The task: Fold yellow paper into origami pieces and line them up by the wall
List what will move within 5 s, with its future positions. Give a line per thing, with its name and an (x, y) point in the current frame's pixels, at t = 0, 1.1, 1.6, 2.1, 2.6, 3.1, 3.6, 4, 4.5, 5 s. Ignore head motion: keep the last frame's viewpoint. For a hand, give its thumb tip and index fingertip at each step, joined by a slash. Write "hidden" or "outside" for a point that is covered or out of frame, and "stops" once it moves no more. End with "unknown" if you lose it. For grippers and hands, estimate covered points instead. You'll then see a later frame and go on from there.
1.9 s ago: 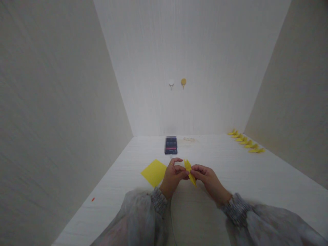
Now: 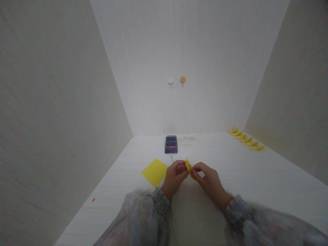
left hand: (190, 171)/(189, 164) (189, 170)/(186, 166) (188, 170)/(188, 168) (188, 170)/(188, 168) (189, 172)/(190, 171) (188, 172)/(189, 170) (189, 171)/(192, 170) (188, 170)/(191, 168) (190, 171)/(193, 168) (190, 171)/(188, 168)

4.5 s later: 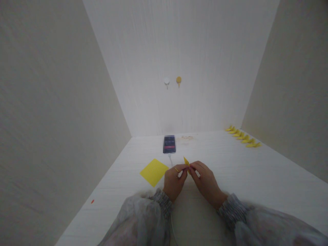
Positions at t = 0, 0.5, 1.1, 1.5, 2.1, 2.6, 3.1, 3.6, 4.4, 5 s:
folded yellow origami paper: (187, 165) (187, 165) (187, 172) (187, 174) (184, 173) (184, 171) (188, 168) stops
left hand: (187, 169)/(190, 166) (187, 169)/(186, 167) (186, 171)/(186, 169) (185, 171)/(185, 170) (181, 166)/(185, 168) (178, 162)/(181, 161) (189, 171)/(186, 168) (186, 167)/(182, 164) (187, 168)/(188, 165) (188, 168)/(186, 165)
right hand: (191, 168)/(188, 169) (191, 168)/(188, 169) (191, 172)/(187, 175) (191, 173)/(188, 176) (189, 174)/(188, 177) (189, 174)/(189, 178) (190, 167)/(189, 171) (191, 167)/(190, 170) stops

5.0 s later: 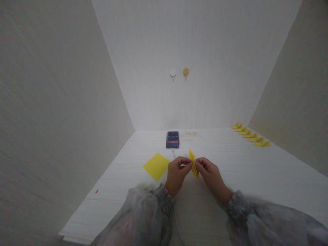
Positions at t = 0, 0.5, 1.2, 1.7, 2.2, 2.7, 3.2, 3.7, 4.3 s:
left hand: (192, 164)/(191, 161) (193, 164)/(192, 162) (192, 162)/(193, 161) (190, 161)/(190, 160) (190, 161)/(181, 158) (191, 162)/(180, 159) (191, 161)/(182, 158) (192, 163)/(182, 158) (192, 162)/(186, 159)

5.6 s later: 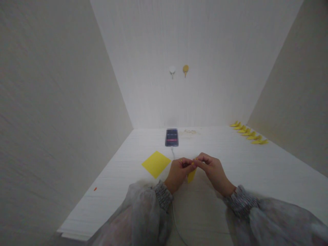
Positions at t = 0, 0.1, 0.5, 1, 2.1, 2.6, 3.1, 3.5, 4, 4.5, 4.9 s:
folded yellow origami paper: (192, 172) (192, 172) (197, 170) (189, 163) (191, 164) stops
left hand: (197, 165)/(196, 165) (197, 166)/(196, 165) (200, 168)/(199, 169) (191, 160)/(191, 162) (188, 161)/(191, 158) (189, 162)/(191, 159) (189, 163)/(191, 159) (191, 164)/(190, 160) (190, 162)/(189, 160) stops
right hand: (195, 160)/(196, 164) (196, 159)/(196, 165) (199, 155)/(201, 163) (192, 159)/(192, 161) (195, 164)/(192, 159) (194, 164)/(192, 159) (194, 162)/(192, 161) stops

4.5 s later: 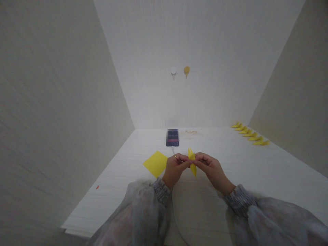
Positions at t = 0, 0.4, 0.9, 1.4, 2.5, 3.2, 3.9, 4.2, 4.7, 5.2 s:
folded yellow origami paper: (192, 162) (192, 162) (193, 164) (191, 168) (190, 168) (189, 161) (189, 158) (189, 156) (186, 157) (191, 163)
left hand: (192, 162)/(189, 161) (192, 160)/(188, 160) (192, 162)/(184, 157) (193, 161)/(192, 163) (186, 155)/(188, 166) (190, 158)/(188, 163) (190, 156)/(188, 163) (189, 155)/(188, 160) (186, 154)/(186, 160) (189, 159)/(186, 157)
right hand: (194, 161)/(195, 162) (194, 161)/(195, 162) (193, 162)/(199, 160) (192, 164)/(199, 158) (192, 166)/(197, 158) (188, 165)/(191, 169) (190, 162)/(189, 165) (193, 161)/(191, 164) (191, 166)/(185, 160) (194, 166)/(187, 163)

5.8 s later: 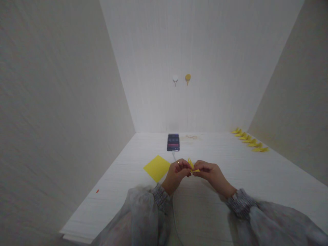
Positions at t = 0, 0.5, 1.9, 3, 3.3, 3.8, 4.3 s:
left hand: (191, 170)/(191, 168) (195, 172)/(191, 169) (193, 165)/(192, 165) (188, 160)/(188, 171) (187, 159)/(187, 171) (191, 163)/(191, 174) (187, 159)/(189, 173)
right hand: (194, 172)/(194, 172) (193, 170)/(195, 171) (194, 167)/(200, 163) (188, 173)/(191, 178) stops

